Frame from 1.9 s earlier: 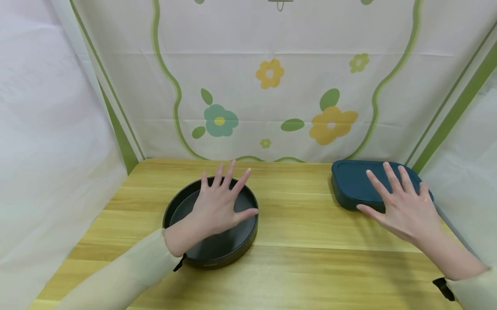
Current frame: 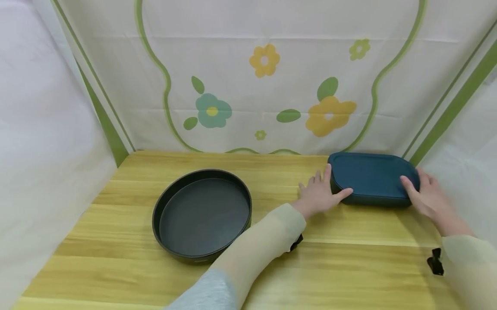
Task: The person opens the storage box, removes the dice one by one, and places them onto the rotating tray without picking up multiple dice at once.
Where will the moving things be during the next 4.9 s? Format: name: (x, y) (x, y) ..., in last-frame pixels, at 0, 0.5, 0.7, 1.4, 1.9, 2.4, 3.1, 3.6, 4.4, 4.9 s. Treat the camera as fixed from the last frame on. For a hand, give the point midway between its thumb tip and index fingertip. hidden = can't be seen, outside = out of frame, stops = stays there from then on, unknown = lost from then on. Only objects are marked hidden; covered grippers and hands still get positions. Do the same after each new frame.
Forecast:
dark teal storage box: (373, 189) (374, 188) (372, 188) (353, 190) (335, 194) (321, 201) (308, 208) stops
dark teal box lid: (374, 176) (374, 175) (373, 175) (354, 178) (335, 185) (320, 193) (307, 199) stops
left hand: (342, 176) (340, 177) (337, 176) (315, 177) (296, 186) (280, 196) (263, 202) unknown
right hand: (417, 174) (418, 178) (417, 180) (397, 182) (379, 189) (365, 198) (353, 204) (351, 201) (331, 228) (332, 227)

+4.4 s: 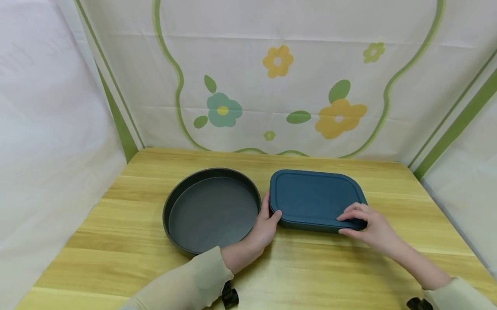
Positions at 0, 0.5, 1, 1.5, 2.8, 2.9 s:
dark teal box lid: (318, 198) (318, 198) (318, 194) (320, 192) (353, 178) (356, 176)
right hand: (341, 230) (342, 229) (347, 223) (350, 217) (374, 193) (377, 190)

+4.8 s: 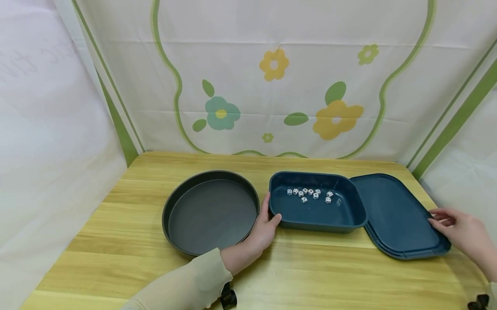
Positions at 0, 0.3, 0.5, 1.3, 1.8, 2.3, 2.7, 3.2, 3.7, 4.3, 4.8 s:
small white die: (328, 200) (328, 200) (328, 200) (328, 200) (328, 200) (328, 200) (328, 200) (328, 200) (328, 200) (326, 201) (319, 205)
right hand: (436, 220) (436, 225) (435, 226) (418, 208) (397, 198) (372, 194) (357, 190) (338, 193) (329, 199) (326, 203) (320, 208)

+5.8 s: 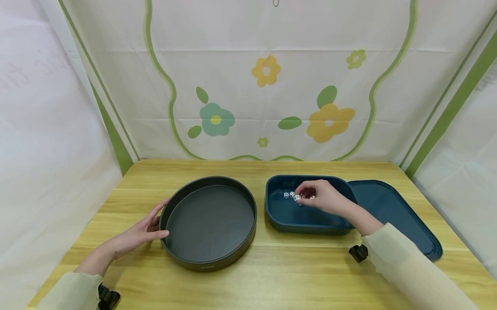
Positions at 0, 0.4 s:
small white die: (297, 198) (263, 199)
right hand: (297, 201) (261, 203)

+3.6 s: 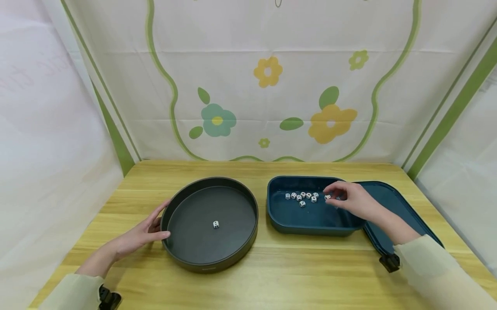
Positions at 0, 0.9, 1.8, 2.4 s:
small white die: (328, 197) (326, 198) (318, 207) (314, 199)
right hand: (327, 200) (324, 200) (319, 209) (315, 202)

